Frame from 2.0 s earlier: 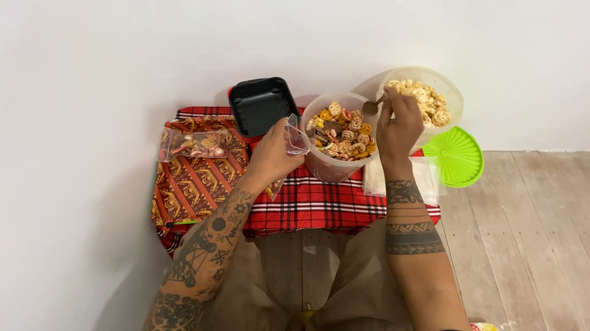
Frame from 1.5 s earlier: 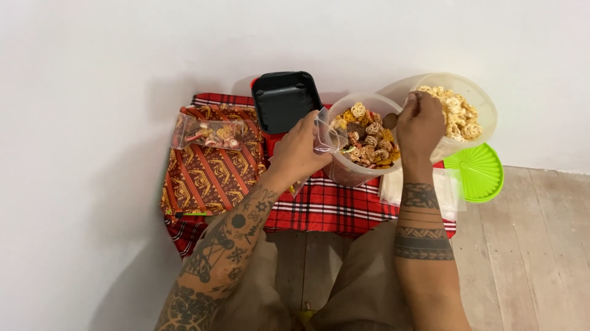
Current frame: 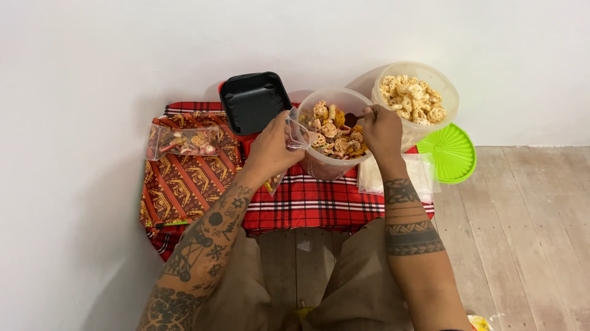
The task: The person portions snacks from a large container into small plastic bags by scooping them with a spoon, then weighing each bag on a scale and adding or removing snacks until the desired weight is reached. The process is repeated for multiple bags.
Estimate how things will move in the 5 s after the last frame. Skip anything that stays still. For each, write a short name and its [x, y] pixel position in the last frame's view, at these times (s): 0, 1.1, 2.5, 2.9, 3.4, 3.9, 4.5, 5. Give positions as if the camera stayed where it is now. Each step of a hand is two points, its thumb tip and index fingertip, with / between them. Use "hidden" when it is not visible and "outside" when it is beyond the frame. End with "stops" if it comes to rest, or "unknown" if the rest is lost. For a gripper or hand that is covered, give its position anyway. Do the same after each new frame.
metal spoon: [358, 118] [370, 109] [365, 114] [325, 124] [303, 140] [309, 134] [357, 120] [362, 132]
small clear plastic snack bag: [294, 137] [299, 139] [303, 142] stops
left hand: [301, 151]/[287, 114] [305, 151]/[292, 111] [307, 160]/[297, 118] [308, 164]/[297, 119] [306, 165]/[295, 121] stops
right hand: [368, 110]/[366, 113] [381, 98]/[377, 100] [399, 95]/[384, 101] [349, 111]/[344, 124] [321, 135]/[315, 131] [338, 123]/[331, 123] [405, 103]/[399, 100] [393, 116]/[394, 112]

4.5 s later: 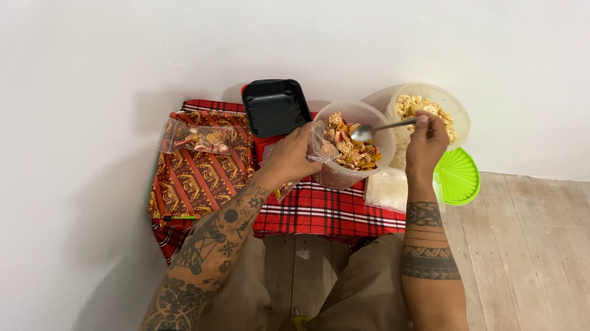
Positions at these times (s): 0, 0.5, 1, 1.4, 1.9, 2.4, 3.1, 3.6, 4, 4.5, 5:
metal spoon: [384, 127] [382, 140] [389, 137] stops
small clear plastic snack bag: [319, 147] [318, 148] [317, 146] [308, 131] [320, 122] [341, 101] [342, 89] [334, 82] [307, 88] [275, 92] [273, 100]
left hand: [320, 167]/[313, 125] [322, 167]/[312, 126] [328, 155]/[314, 116] [326, 128]/[294, 99] [311, 115]/[295, 92] [307, 120]/[316, 115] [302, 118]/[308, 110] [293, 109]/[296, 102] [272, 105]/[272, 100] [259, 122]/[257, 113] [258, 124]/[254, 115]
right hand: [425, 116]/[418, 112] [409, 127]/[411, 124] [421, 108]/[416, 112] [318, 156]/[321, 151] [339, 132]/[336, 133] [353, 123]/[351, 121] [346, 119]/[344, 120] [346, 112]/[343, 110] [312, 114]/[314, 104] [296, 134]/[305, 112] [297, 133]/[298, 117]

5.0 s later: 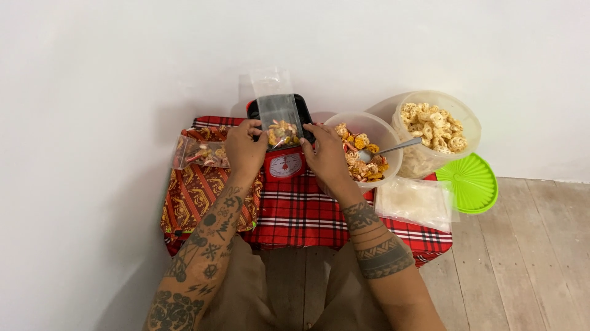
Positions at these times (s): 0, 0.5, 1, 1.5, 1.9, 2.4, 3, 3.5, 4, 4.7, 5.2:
small clear plastic snack bag: [277, 112] [272, 104] [272, 104] [272, 104] [272, 104] [274, 107] [288, 98] [302, 95] [310, 103] [312, 104] [302, 108]
left hand: [266, 135]/[261, 126] [273, 116]/[283, 103] [321, 128]/[312, 107] [350, 151]/[340, 105] [298, 126]/[277, 115] [261, 120]/[258, 121] [268, 117]/[269, 115] [270, 118]/[271, 115] [273, 123]/[275, 121] stops
right hand: [303, 142]/[304, 127] [286, 153]/[283, 120] [335, 166]/[324, 113] [335, 133]/[328, 104] [301, 141]/[309, 116] [307, 140]/[311, 127] [309, 140]/[311, 130] [316, 133]/[317, 123] [323, 128]/[322, 124] [323, 130]/[319, 128] [321, 132]/[319, 131]

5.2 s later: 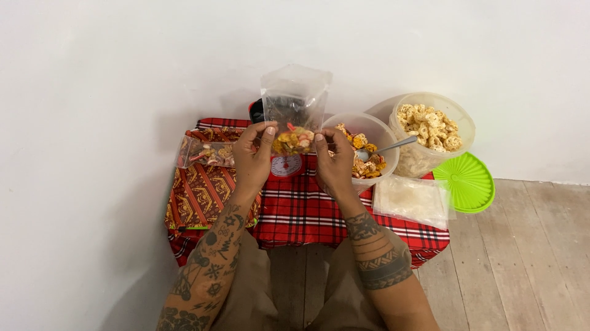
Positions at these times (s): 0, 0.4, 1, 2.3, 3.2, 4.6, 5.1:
small clear plastic snack bag: [295, 112] [307, 124] [310, 124] [298, 153] [297, 201] [328, 137] [315, 150]
left hand: [271, 127]/[277, 123] [282, 135]/[285, 129] [271, 135]/[270, 126] [309, 164]/[290, 129] [315, 201]/[290, 173] [350, 142]/[329, 101] [329, 174]/[315, 140]
right hand: [317, 135]/[316, 134] [329, 136]/[327, 133] [333, 137]/[330, 136] [314, 160]/[303, 144] [301, 209]/[302, 189] [412, 135]/[418, 132] [402, 130]/[400, 132]

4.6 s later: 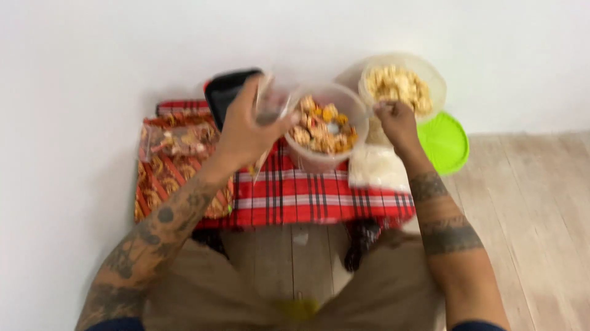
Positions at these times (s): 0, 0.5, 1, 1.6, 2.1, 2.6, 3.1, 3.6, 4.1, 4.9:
metal spoon: [357, 118] [352, 113] [332, 114] [352, 102] [334, 110] [345, 111] [358, 98] [313, 132] [296, 146] [293, 151]
small clear plastic snack bag: [270, 118] [267, 140] [264, 142] [267, 149] [267, 148] [267, 149] [268, 152] [275, 153] [275, 157] [278, 158]
left hand: [301, 120]/[276, 78] [288, 157]/[272, 123] [284, 161]/[273, 126] [283, 165]/[268, 133] [282, 161]/[266, 134] [281, 164]/[266, 135] [285, 166]/[268, 138] [289, 170]/[277, 141] [283, 171]/[278, 140] [279, 176]/[281, 141]
right hand: [377, 107]/[384, 104] [365, 102]/[364, 104] [345, 114]/[342, 109] [375, 95]/[368, 96] [344, 109]/[342, 107] [359, 103]/[357, 103] [381, 91]/[372, 93] [327, 119]/[323, 119] [306, 148]/[303, 145] [303, 151]/[297, 151]

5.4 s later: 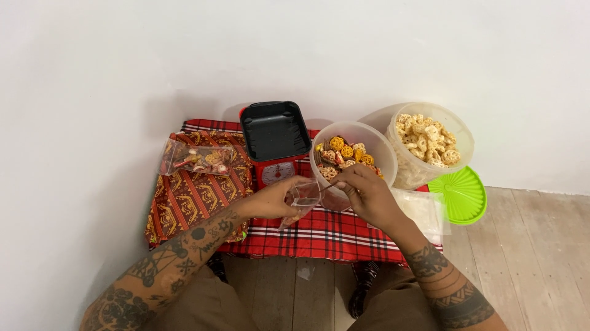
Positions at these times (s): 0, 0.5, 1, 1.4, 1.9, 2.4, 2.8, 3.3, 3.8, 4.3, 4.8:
metal spoon: [327, 187] [319, 191] [318, 190] [322, 190] [372, 154] [391, 165] stops
small clear plastic snack bag: [300, 200] [299, 200] [299, 201] [301, 201] [296, 198] [293, 177] [292, 160] [280, 136] [287, 103] [275, 115] [278, 119]
left hand: [294, 215]/[310, 186] [293, 221]/[307, 197] [294, 220]/[306, 198] [294, 221]/[304, 199] [292, 216]/[304, 199] [296, 190]/[299, 168] [302, 172]/[294, 145] [297, 138]/[272, 117] [265, 130]/[260, 113] [266, 143]/[247, 118] [263, 138]/[247, 117]
right hand: [340, 182]/[331, 183] [330, 189]/[323, 189] [328, 191]/[319, 192] [333, 189]/[324, 186] [416, 143]/[407, 140] [417, 160]/[420, 158] [394, 158]/[411, 148] [310, 168]/[313, 157] [303, 132]/[301, 132] [295, 143]/[301, 122] [326, 142]/[328, 125]

